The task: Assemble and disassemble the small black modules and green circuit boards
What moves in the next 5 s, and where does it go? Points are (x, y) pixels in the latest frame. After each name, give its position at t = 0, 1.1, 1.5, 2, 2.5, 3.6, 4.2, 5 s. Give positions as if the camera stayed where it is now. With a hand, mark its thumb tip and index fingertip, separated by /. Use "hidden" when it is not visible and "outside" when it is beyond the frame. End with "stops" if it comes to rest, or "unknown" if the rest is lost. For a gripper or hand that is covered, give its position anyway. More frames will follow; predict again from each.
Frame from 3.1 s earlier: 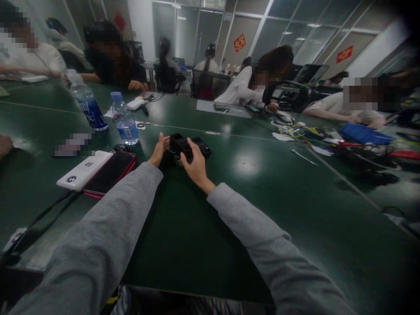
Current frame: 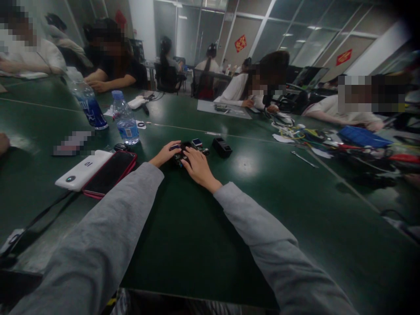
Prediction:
black plastic module shell: (186, 149) (192, 155) stops
black plastic module shell: (222, 147) (222, 147) (222, 151) (219, 151) hidden (214, 151) stops
green circuit board with small display: (199, 146) (206, 154) (204, 157) (205, 155) stops
right hand: (183, 161)/(182, 152) (203, 161)/(206, 155) (226, 154)/(225, 150) (202, 167)/(205, 152) (197, 166)/(199, 150) (218, 153)/(215, 148) (205, 160)/(204, 154) (213, 153)/(216, 144)

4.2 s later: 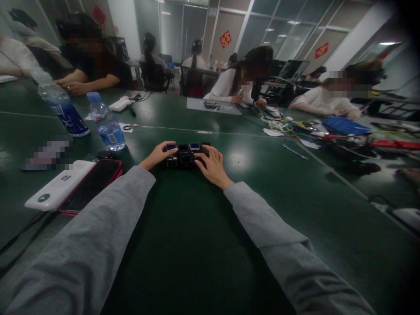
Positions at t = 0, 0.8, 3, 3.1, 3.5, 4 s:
black plastic module shell: (206, 149) (206, 151) hidden (376, 225) stops
right hand: (197, 162)/(196, 155) (204, 154)/(207, 144) unknown

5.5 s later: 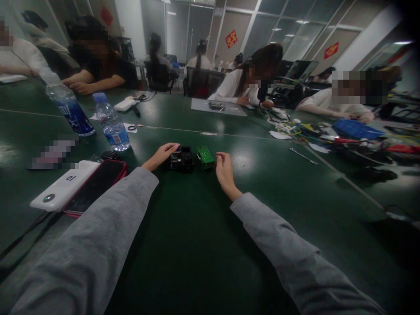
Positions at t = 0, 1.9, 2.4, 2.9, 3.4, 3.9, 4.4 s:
black plastic module shell: (394, 241) (394, 241) (310, 196) (272, 176) (211, 156) (218, 158) (218, 158)
green circuit board with small display: (205, 157) hidden hidden (277, 169) (212, 150) (219, 152) (219, 152)

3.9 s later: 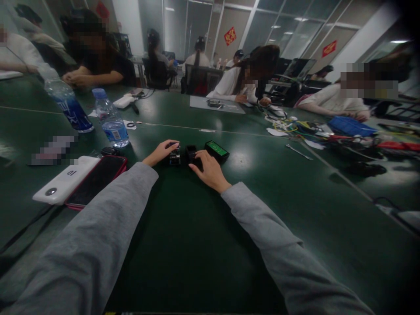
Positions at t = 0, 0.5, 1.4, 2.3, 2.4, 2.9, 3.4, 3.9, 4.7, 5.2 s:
black plastic module shell: (192, 155) (192, 154) (193, 154) (194, 158) (198, 163) (301, 197) (264, 162) (259, 164) (237, 171) (312, 201)
right hand: (190, 166)/(193, 157) (197, 162)/(193, 153) (198, 159)/(200, 154) (198, 164)/(199, 153) (203, 170)/(203, 157) (318, 209)/(311, 196) (288, 182)/(287, 177) (262, 168)/(266, 160) (236, 180)/(249, 162) (310, 214)/(318, 196)

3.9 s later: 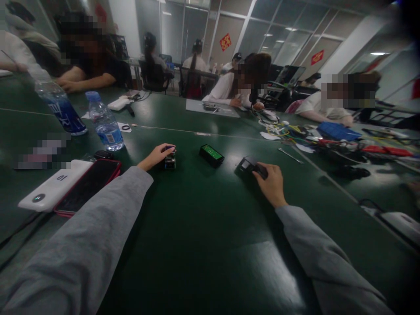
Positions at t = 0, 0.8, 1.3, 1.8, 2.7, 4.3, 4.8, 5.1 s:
black plastic module shell: (252, 168) (231, 176) (302, 205) (361, 227) (361, 227) (361, 227) (361, 227) (270, 206)
left hand: (174, 149)/(175, 147) (174, 149)/(175, 147) (174, 149)/(175, 147) (171, 145)/(176, 148) (172, 147)/(170, 158) (171, 148)/(173, 155) stops
right hand: (255, 171)/(259, 163) (230, 184)/(242, 166) (300, 217)/(308, 199) unknown

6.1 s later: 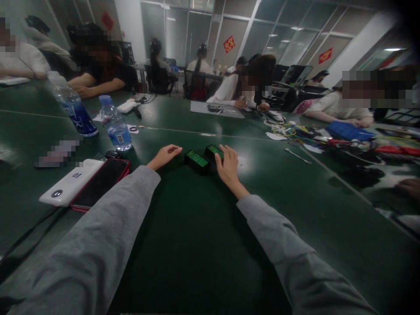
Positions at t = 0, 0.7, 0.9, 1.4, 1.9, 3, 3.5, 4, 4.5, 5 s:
black plastic module shell: (196, 164) (195, 167) (194, 167) (193, 169) (193, 170) (189, 170) (189, 170) (189, 170) (189, 170) (187, 167)
black plastic module shell: (213, 155) (204, 157) (203, 158) (202, 158) (202, 157) (217, 155) (217, 154) (210, 154) (227, 153) (227, 153)
green circuit board with small display: (196, 158) (195, 160) (195, 160) (193, 163) (193, 162) (189, 160) stops
green circuit board with small display: (214, 151) (202, 153) (202, 153) (200, 154) (201, 154) (218, 153) (215, 153) (213, 153) stops
left hand: (181, 150)/(181, 150) (184, 155)/(183, 153) (183, 154)/(183, 154) (185, 156)/(184, 155) (186, 157)/(185, 155) (185, 155)/(185, 154) stops
right hand: (217, 156)/(220, 147) (206, 163)/(204, 158) (207, 162)/(203, 158) (203, 167)/(202, 160) (203, 165)/(202, 159) (220, 163)/(222, 150) (218, 161)/(223, 151) (210, 162)/(212, 150) (226, 157)/(233, 149) (185, 168)/(196, 156)

